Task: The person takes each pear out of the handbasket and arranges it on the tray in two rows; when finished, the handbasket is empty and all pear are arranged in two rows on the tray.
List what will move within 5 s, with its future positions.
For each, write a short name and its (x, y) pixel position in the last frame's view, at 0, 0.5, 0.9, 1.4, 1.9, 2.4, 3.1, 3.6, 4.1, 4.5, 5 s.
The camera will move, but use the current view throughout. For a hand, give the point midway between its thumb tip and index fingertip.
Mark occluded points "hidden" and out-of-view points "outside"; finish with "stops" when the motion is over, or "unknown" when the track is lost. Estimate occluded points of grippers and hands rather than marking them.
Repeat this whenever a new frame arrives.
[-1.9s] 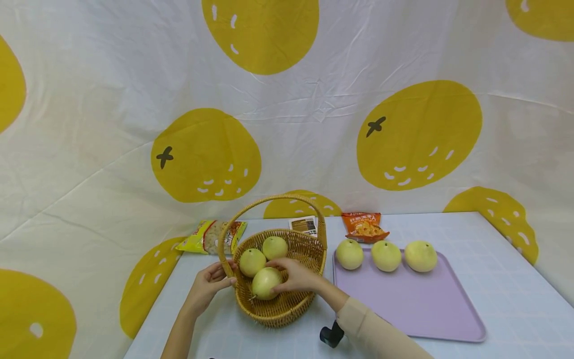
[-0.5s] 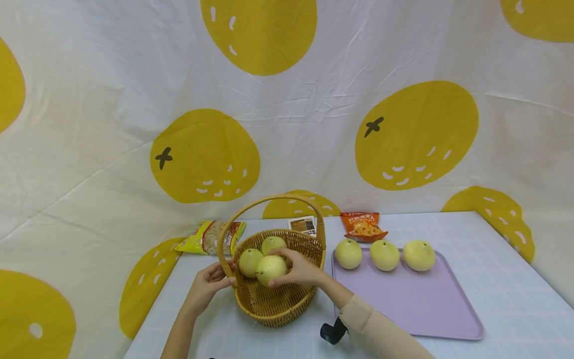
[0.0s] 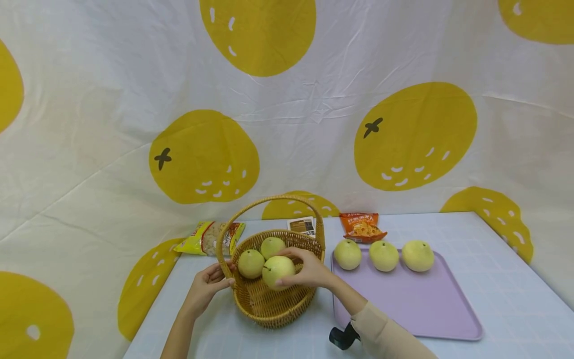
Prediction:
yellow pear: (278, 272) (295, 268) (314, 269) (341, 268) (348, 283) (348, 297) (349, 304) (349, 308) stops
right hand: (276, 271) (294, 266) (314, 267) (342, 266) (350, 281) (348, 294) (353, 303) (355, 308) (343, 268) (308, 247) (273, 242)

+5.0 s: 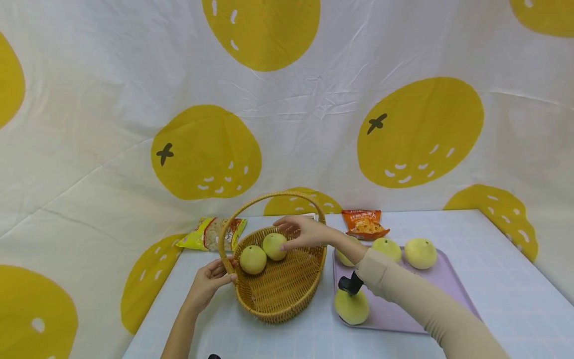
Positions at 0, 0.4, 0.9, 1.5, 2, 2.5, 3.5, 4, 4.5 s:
yellow pear: (275, 246) (275, 246) (276, 247) (278, 251) (282, 252) (284, 257) (285, 251) (300, 246) (324, 247)
right hand: (275, 238) (262, 239) (261, 242) (272, 250) (275, 252) (275, 254) (276, 247) (294, 241) (319, 242)

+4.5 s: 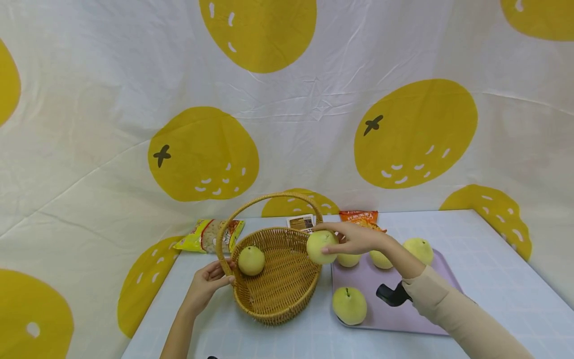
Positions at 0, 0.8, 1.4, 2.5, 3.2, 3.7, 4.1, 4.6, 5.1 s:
yellow pear: (322, 247) (362, 257) (381, 274) (391, 301) stops
right hand: (317, 243) (359, 253) (381, 270) (389, 298) (388, 303) (385, 293) (369, 266) (336, 251) (301, 242)

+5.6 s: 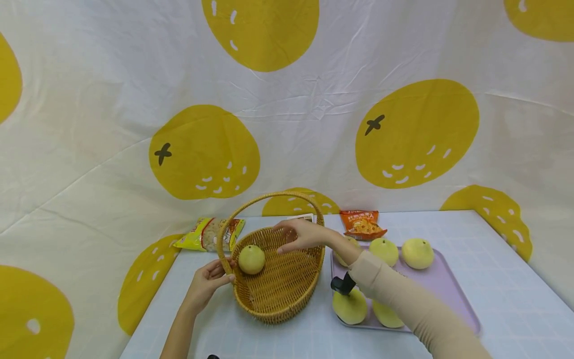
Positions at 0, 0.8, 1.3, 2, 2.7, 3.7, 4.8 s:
yellow pear: (251, 259) (251, 259) (251, 259) (252, 262) (255, 264) (262, 253) (310, 242)
right hand: (273, 243) (249, 249) (244, 259) (244, 263) (245, 263) (252, 251) (302, 239)

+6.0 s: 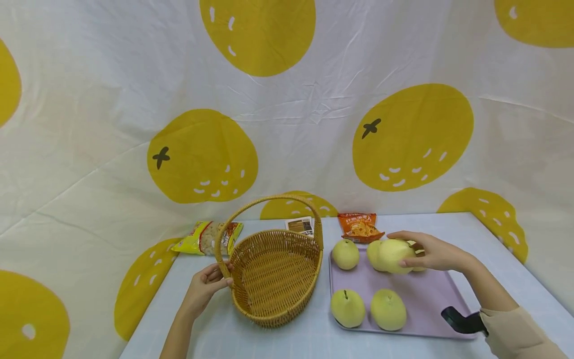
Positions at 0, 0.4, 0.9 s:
yellow pear: (396, 256) (417, 270) (429, 295)
right hand: (396, 253) (418, 267) (431, 290)

